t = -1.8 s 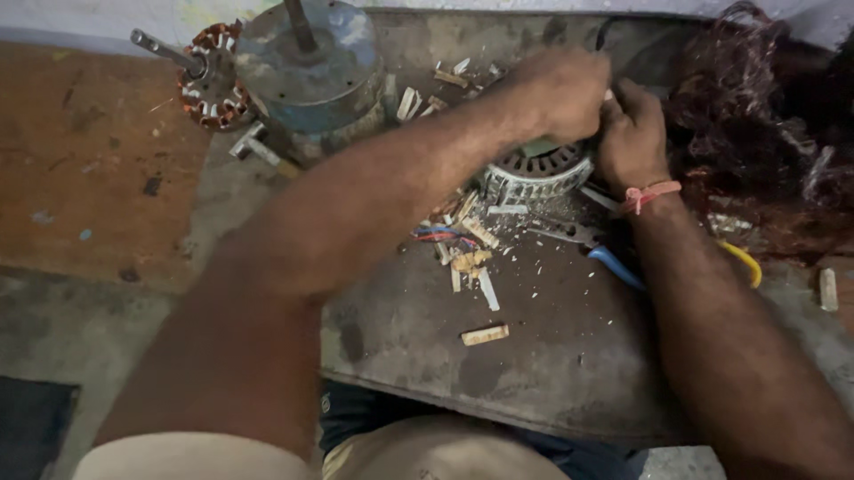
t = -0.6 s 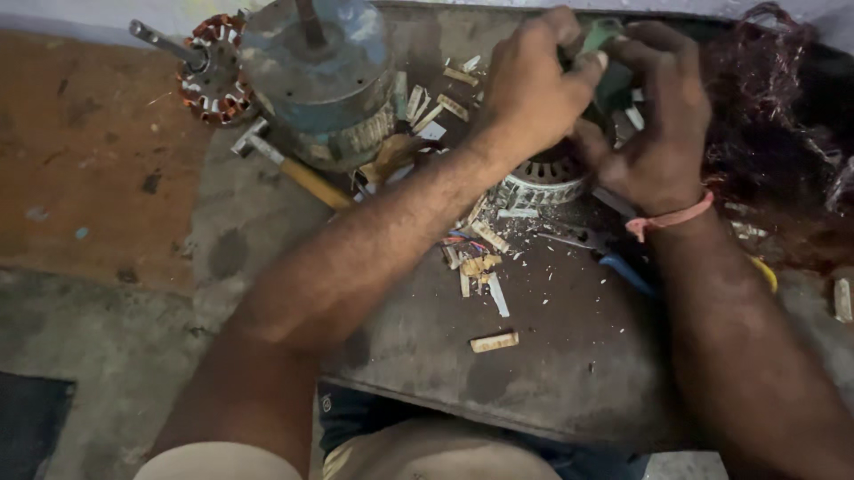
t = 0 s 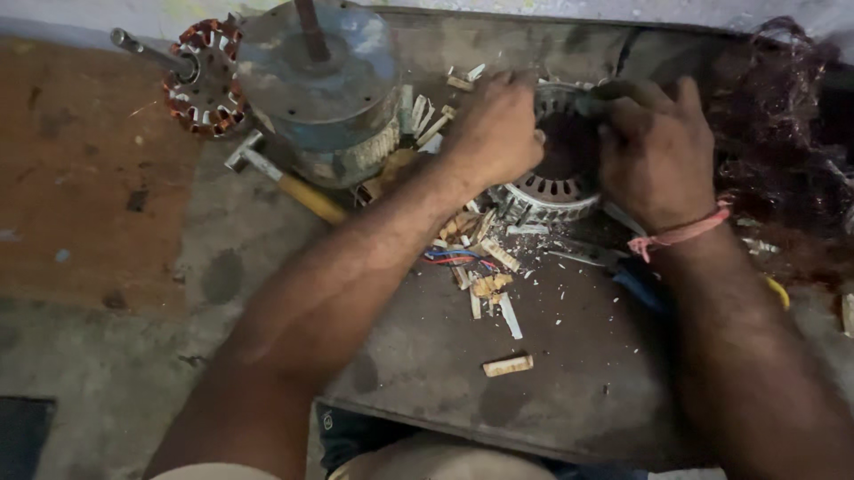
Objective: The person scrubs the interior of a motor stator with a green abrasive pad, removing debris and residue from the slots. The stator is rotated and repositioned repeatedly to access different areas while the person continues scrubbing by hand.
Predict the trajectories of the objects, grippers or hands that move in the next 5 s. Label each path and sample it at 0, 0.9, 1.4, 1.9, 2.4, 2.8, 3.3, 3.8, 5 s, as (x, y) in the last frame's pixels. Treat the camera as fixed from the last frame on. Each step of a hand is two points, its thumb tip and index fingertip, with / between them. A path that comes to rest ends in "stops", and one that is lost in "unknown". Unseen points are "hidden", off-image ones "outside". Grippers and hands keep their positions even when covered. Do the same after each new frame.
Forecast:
green abrasive pad: (596, 104) (545, 102) (564, 111) (572, 128) (572, 142) (563, 120) (571, 132) (578, 142) (615, 107)
left hand: (533, 141)/(522, 84) (530, 119)/(529, 67) (529, 118)/(531, 72) (531, 116)/(531, 71) (528, 117)/(533, 75) (530, 117)/(530, 72) (529, 114)/(537, 71) (534, 112)/(533, 76) (554, 152)/(505, 119)
right hand: (610, 129)/(596, 119) (539, 149)/(562, 86) (567, 160)/(582, 99) (565, 186)/(582, 120) (562, 210)/(583, 135) (547, 179)/(575, 110) (557, 202)/(585, 130) (558, 220)/(591, 138) (724, 93)/(721, 102)

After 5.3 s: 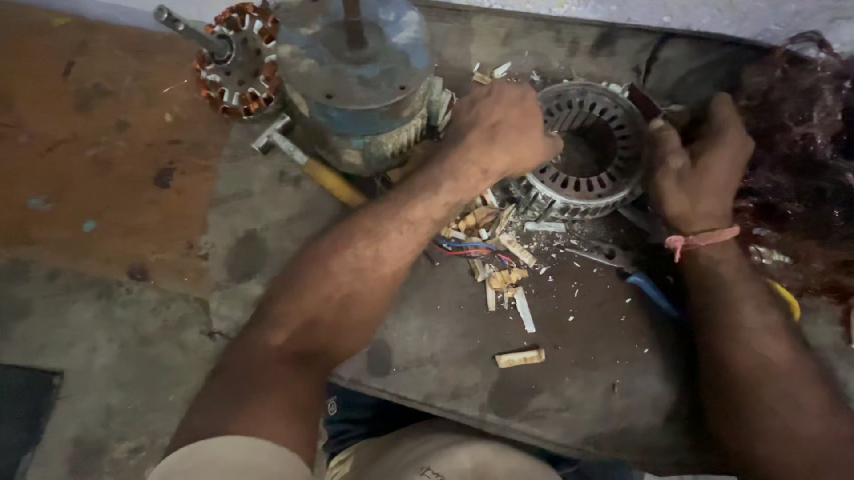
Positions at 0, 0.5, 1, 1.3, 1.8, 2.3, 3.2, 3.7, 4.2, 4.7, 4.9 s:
round slotted metal motor stator: (580, 149) (603, 101) (618, 105) (607, 103) (608, 101) (603, 95) (602, 97) (611, 97) (613, 94) stops
green abrasive pad: (645, 104) (675, 101) (710, 97) (702, 129) (704, 135) (634, 131) (610, 140) (614, 139) (611, 140) (614, 140) (588, 150)
left hand: (556, 146)/(523, 131) (593, 95)/(626, 56) (594, 155)/(621, 20) (609, 134)/(600, 25) (627, 104)/(589, 37) (618, 80)/(591, 23) (625, 75)/(597, 25) (635, 79)/(603, 19) (637, 81)/(606, 15) (634, 83)/(601, 25) (632, 84)/(598, 32)
right hand: (668, 124)/(684, 107) (645, 148)/(656, 154) (744, 119)/(768, 100) (678, 144)/(689, 132) (673, 154)/(672, 136) (635, 144)/(643, 138) (602, 171)/(597, 147) (596, 174)/(593, 147) (597, 172)/(590, 151) (591, 166)/(590, 149) (570, 172)/(567, 154)

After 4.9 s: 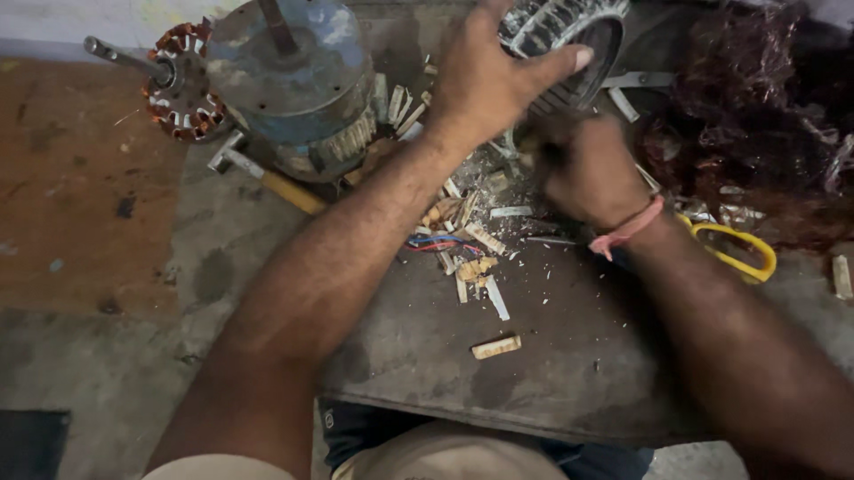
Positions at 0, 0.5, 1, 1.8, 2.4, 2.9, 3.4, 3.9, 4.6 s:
round slotted metal motor stator: (560, 64) (560, 66) (558, 63) (562, 61) (584, 49) (545, 61) (560, 60) (569, 63) (575, 57)
green abrasive pad: (547, 131) (544, 128) (550, 133) (585, 106) (566, 116) (550, 124) (562, 123) (553, 131) (563, 131)
left hand: (580, 58)/(542, 8) (582, 56)/outside (579, 45)/outside (556, 44)/(535, 22) (585, 101)/(556, 4) (537, 23)/outside (552, 51)/(516, 16) (568, 59)/outside (573, 73)/(532, 10)
right hand: (533, 155)/(526, 137) (533, 158)/(524, 142) (564, 152)/(552, 120) (586, 127)/(579, 101) (575, 130)/(580, 111) (540, 154)/(535, 135) (556, 145)/(548, 129) (551, 151)/(531, 138) (536, 152)/(529, 143)

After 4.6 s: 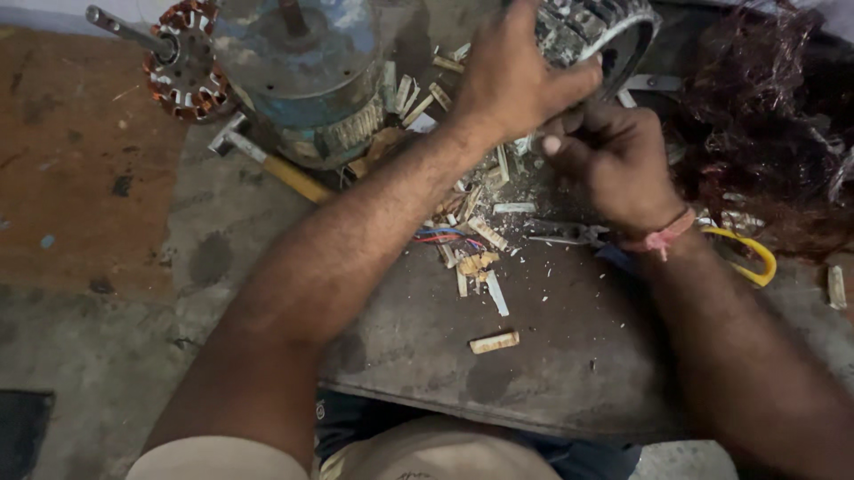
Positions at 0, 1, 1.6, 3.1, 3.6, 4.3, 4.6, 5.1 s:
round slotted metal motor stator: (591, 53) (594, 56) (606, 57) (593, 56) (595, 53) (577, 61) (567, 59) (551, 58)
left hand: (589, 69)/(549, 2) (597, 71)/(557, 3) (606, 81)/outside (588, 66)/(551, 3) (599, 73)/outside (578, 52)/outside (576, 27)/(552, 2) outside
right hand: (549, 148)/(542, 138) (556, 147)/(548, 141) (564, 149)/(563, 134) (549, 152)/(541, 142) (540, 148)/(544, 142) (548, 156)/(548, 143) (581, 86)/(582, 65) (590, 122)/(587, 84)

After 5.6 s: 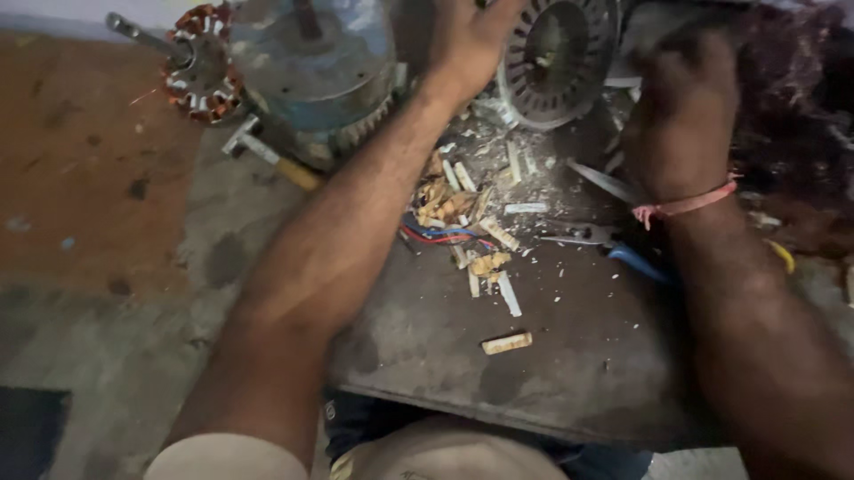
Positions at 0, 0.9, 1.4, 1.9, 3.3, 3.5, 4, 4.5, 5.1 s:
round slotted metal motor stator: (551, 56) (571, 61) (572, 61) (569, 57) (566, 59) (566, 57) (558, 53) (567, 57) (591, 69)
left hand: outside (572, 10)/outside (577, 7)/outside (566, 6)/outside (561, 4)/outside outside outside (556, 5)/outside (570, 136)/outside
right hand: (640, 98)/(627, 65) (596, 118)/(600, 80) (588, 128)/(587, 89) (576, 143)/(563, 116) (587, 132)/(578, 117) (586, 125)/(584, 102) (573, 146)/(560, 124) (549, 156)/(529, 149) (697, 69)/(700, 44)

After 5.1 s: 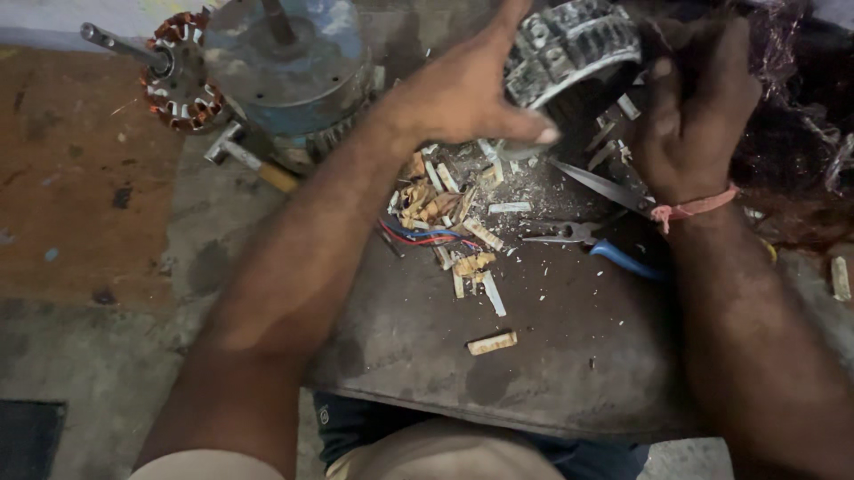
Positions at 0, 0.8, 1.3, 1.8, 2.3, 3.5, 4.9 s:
round slotted metal motor stator: (571, 69) (600, 59) (572, 66) (565, 49) (562, 49) (573, 47) (567, 51)
green abrasive pad: hidden hidden hidden (589, 105) (583, 99) (568, 96) (568, 101)
left hand: (552, 138)/outside (554, 130)/(566, 10) (565, 126)/outside (577, 55)/outside (578, 40)/outside (592, 46)/outside (588, 50)/outside
right hand: (676, 66)/(677, 41) (674, 80)/(707, 43) (646, 95)/(654, 66) (572, 122)/(587, 107) (556, 132)/(552, 120) (551, 136)/(548, 116) (545, 140)/(541, 120)

